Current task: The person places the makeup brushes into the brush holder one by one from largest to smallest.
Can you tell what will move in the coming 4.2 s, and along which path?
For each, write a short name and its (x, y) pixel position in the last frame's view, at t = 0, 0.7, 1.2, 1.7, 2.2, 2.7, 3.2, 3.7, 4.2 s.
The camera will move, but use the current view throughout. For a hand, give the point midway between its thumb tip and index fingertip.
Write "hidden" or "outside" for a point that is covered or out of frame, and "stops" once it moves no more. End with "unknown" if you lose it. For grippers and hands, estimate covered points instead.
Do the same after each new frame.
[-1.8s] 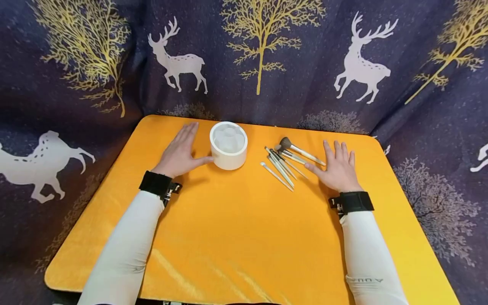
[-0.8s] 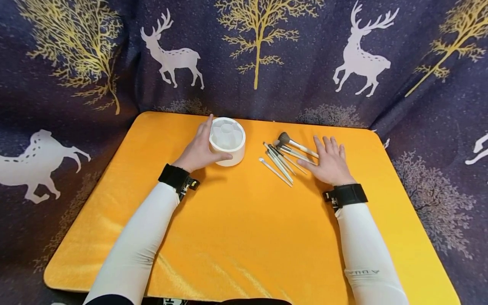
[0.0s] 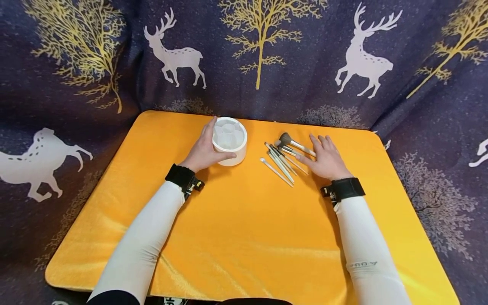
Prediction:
large dark-bristled powder brush: (300, 147) (300, 147) (299, 146) (300, 146) (300, 146) (300, 143) (293, 131) (281, 125) (269, 120)
right hand: (305, 145) (303, 144) (301, 147) (301, 148) (301, 148) (300, 145) (292, 133) (280, 128) (268, 122)

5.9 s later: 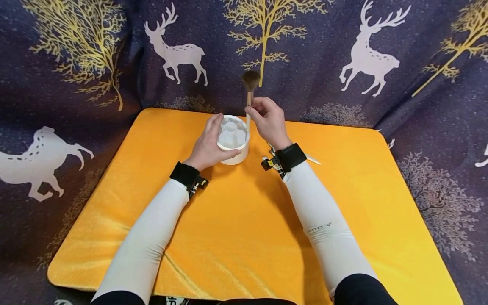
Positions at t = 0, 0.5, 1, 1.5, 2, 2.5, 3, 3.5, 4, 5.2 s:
large dark-bristled powder brush: (249, 101) (246, 105) (248, 130) stops
right hand: (247, 106) (244, 109) (243, 104) (244, 105) (250, 111) (258, 117) (269, 122) (280, 126) (292, 129) (299, 138)

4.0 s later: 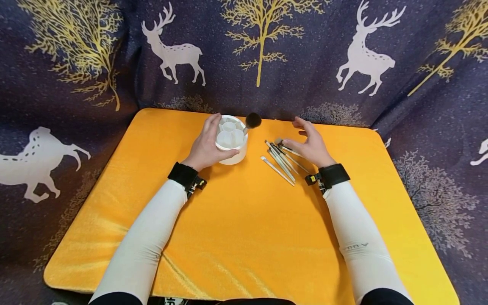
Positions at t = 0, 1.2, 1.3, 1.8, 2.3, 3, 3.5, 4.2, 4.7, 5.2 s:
medium tan-bristled makeup brush: (291, 149) (291, 149) (291, 149) (293, 150) (293, 149) (293, 149) (293, 149) (294, 146) (293, 142) (288, 137)
right hand: (290, 129) (297, 137) (296, 138) (293, 146) (292, 148) (291, 148) (291, 149) (291, 146) (290, 142) (286, 138)

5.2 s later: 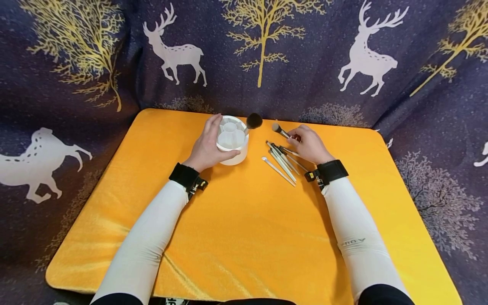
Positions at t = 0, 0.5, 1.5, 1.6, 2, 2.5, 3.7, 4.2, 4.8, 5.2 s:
medium tan-bristled makeup brush: (290, 137) (286, 134) (273, 128) (272, 127) (268, 124) (263, 116) (257, 104) (253, 102) (250, 104) (249, 107)
right hand: (287, 138) (283, 136) (273, 130) (271, 128) (267, 125) (262, 117) (257, 105) (253, 103) (250, 105) (248, 107)

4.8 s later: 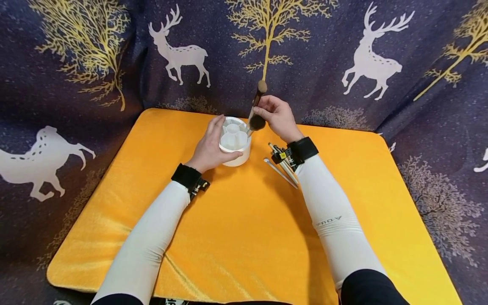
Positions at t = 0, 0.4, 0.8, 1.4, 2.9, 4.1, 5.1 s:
medium tan-bristled makeup brush: (254, 106) (253, 109) (247, 130) stops
right hand: (254, 107) (252, 108) (253, 100) (259, 101) (276, 113) (291, 124) (298, 133)

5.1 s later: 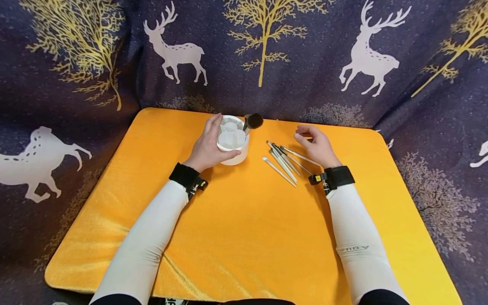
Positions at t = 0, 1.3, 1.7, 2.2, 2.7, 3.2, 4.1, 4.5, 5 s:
right hand: (296, 131) (289, 148) (284, 155) stops

